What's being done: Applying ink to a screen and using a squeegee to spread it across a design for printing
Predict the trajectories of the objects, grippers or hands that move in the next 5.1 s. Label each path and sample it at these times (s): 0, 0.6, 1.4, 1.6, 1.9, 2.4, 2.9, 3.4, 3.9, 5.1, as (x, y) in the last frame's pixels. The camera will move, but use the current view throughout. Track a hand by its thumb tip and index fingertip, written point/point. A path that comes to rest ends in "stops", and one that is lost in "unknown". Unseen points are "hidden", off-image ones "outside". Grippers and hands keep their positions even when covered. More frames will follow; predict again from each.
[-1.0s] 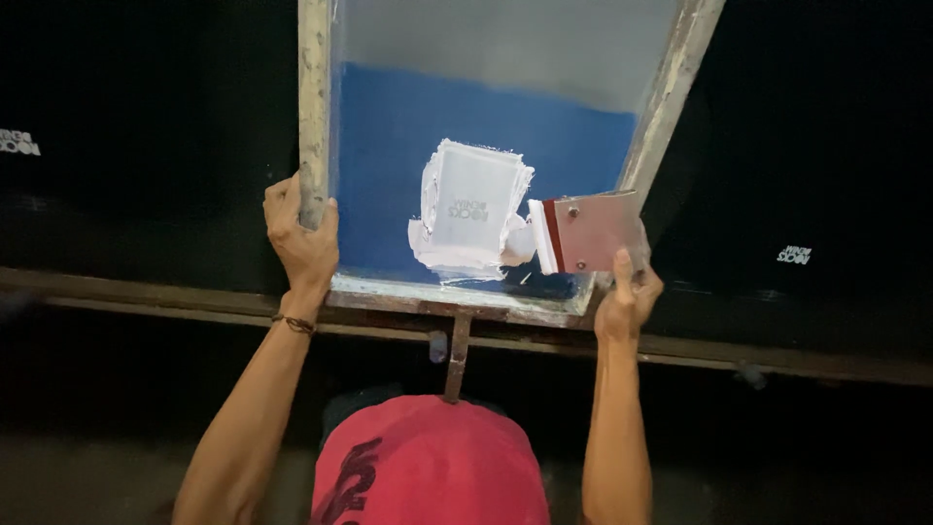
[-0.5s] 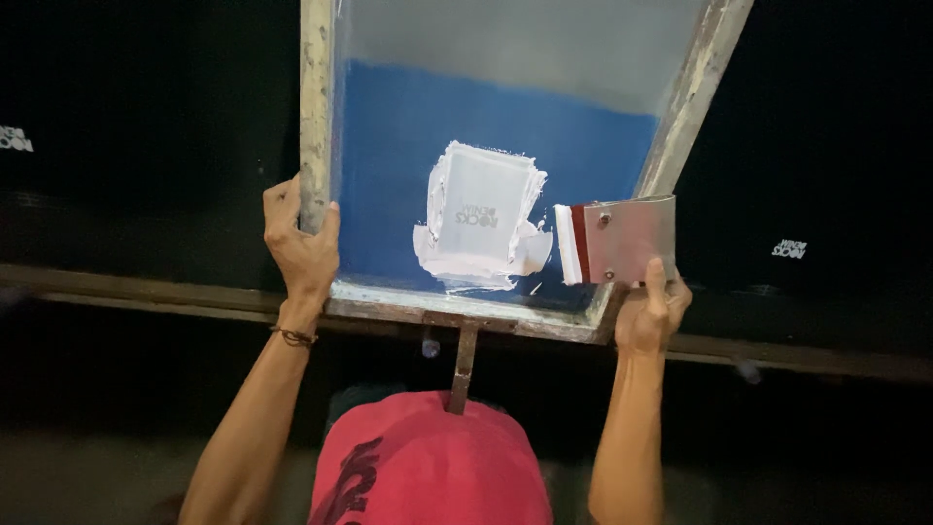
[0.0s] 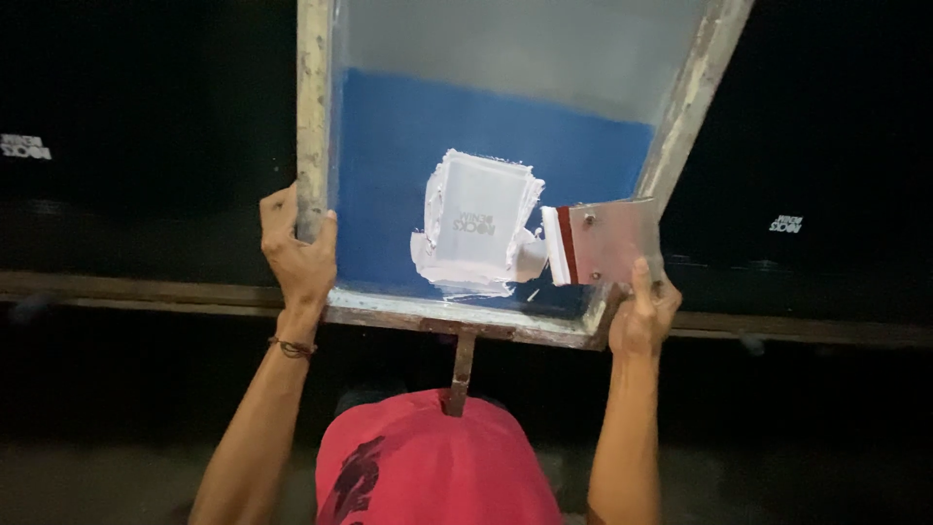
wooden printing screen with blue mesh: (496, 157) (498, 155) (511, 146) (510, 145) (508, 141) (507, 156) (500, 178) (489, 185) (486, 189) (489, 199)
right hand: (636, 253)/(623, 256) (640, 252)/(632, 247) (640, 261)/(648, 240) (636, 261)/(636, 246) (632, 255)/(628, 243) (631, 254)/(626, 250) (640, 256)/(632, 247) (630, 261)/(629, 249) stops

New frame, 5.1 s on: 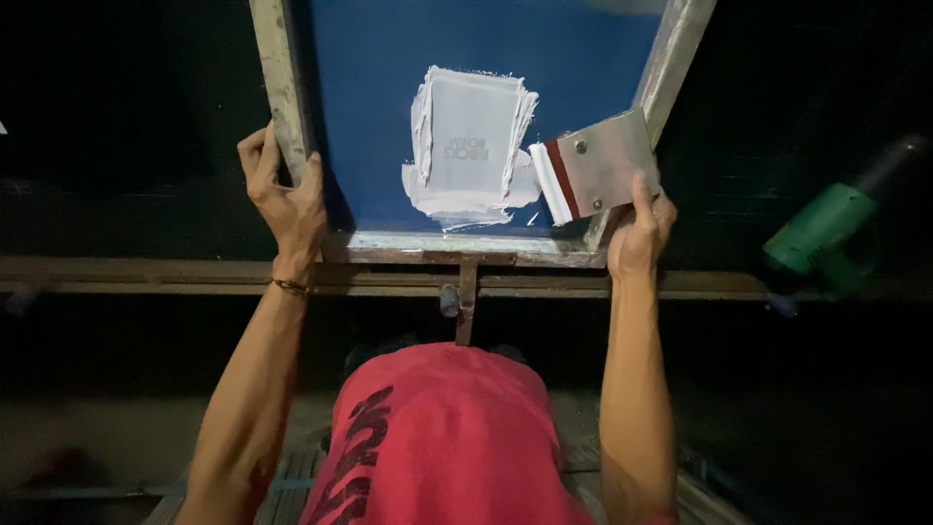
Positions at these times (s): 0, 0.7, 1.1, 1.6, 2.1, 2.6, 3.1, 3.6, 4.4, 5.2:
metal squeegee with red blade: (596, 166) (555, 168) (523, 226) (473, 153) (468, 188) (458, 198) (474, 129) (462, 219) (459, 217) (584, 181)
left hand: (312, 152)/(272, 113) (367, 167)/(328, 129) (465, 246)/(460, 210) (438, 165)/(442, 165) (436, 198)/(438, 193) (427, 214)/(427, 212) (441, 131)/(439, 140) (430, 227)/(430, 224) (428, 231)/(430, 226) (330, 166)/(268, 128)
right hand: (633, 169)/(627, 157) (562, 199)/(575, 184) (552, 245)/(547, 233) (498, 190)/(507, 171) (504, 206)/(497, 193) (491, 221)/(485, 208) (498, 160)/(509, 140) (499, 236)/(491, 220) (493, 245)/(485, 227) (615, 201)/(603, 213)

